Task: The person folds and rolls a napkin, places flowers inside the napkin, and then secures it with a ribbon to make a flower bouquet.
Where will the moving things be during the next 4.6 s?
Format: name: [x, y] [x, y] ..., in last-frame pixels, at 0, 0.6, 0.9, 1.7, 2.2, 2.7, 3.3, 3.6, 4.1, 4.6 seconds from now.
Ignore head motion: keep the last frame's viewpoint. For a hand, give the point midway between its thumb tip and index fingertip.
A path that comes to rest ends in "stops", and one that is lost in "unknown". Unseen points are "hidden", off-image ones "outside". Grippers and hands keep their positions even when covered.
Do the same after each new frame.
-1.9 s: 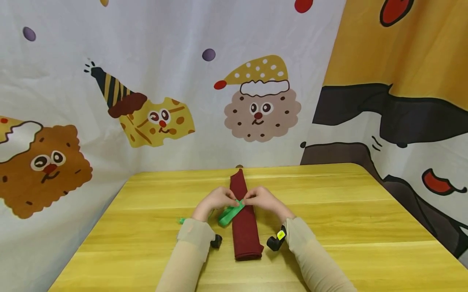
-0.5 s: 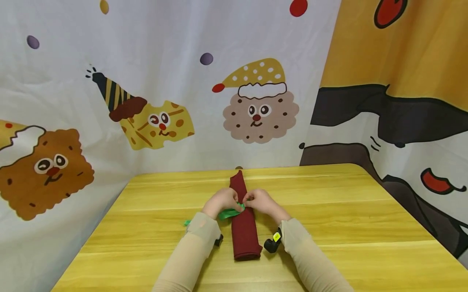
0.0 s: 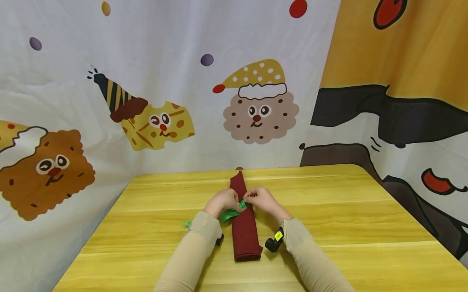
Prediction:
green ribbon: [235, 212] [235, 212] [235, 212] [236, 212] [236, 211] [239, 206] [239, 204] stops
right hand: [245, 200] [245, 204] [244, 204] [244, 204] [245, 202] [249, 195] [255, 192] [257, 194] [261, 197] [268, 198]

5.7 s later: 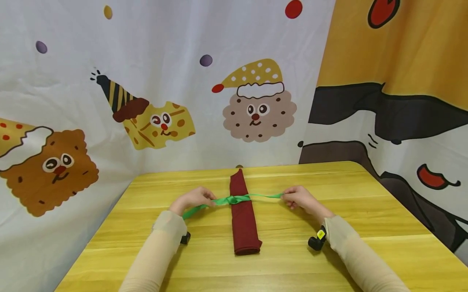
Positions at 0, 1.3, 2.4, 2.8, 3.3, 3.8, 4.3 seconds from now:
left hand: [217, 204] [194, 204] [185, 206] [181, 205] [182, 203] [176, 204] [176, 204]
right hand: [283, 198] [288, 194] [291, 191] [295, 191] stops

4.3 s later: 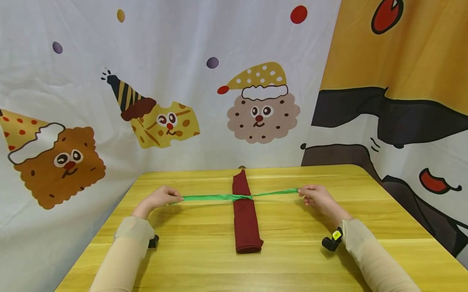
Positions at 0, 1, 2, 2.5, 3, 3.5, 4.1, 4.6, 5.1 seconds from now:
left hand: [180, 202] [174, 203] [172, 205] [170, 208] [169, 207] [163, 207] [160, 206] [163, 206] [166, 205]
right hand: [300, 192] [304, 191] [304, 193] [305, 193] [306, 195] stops

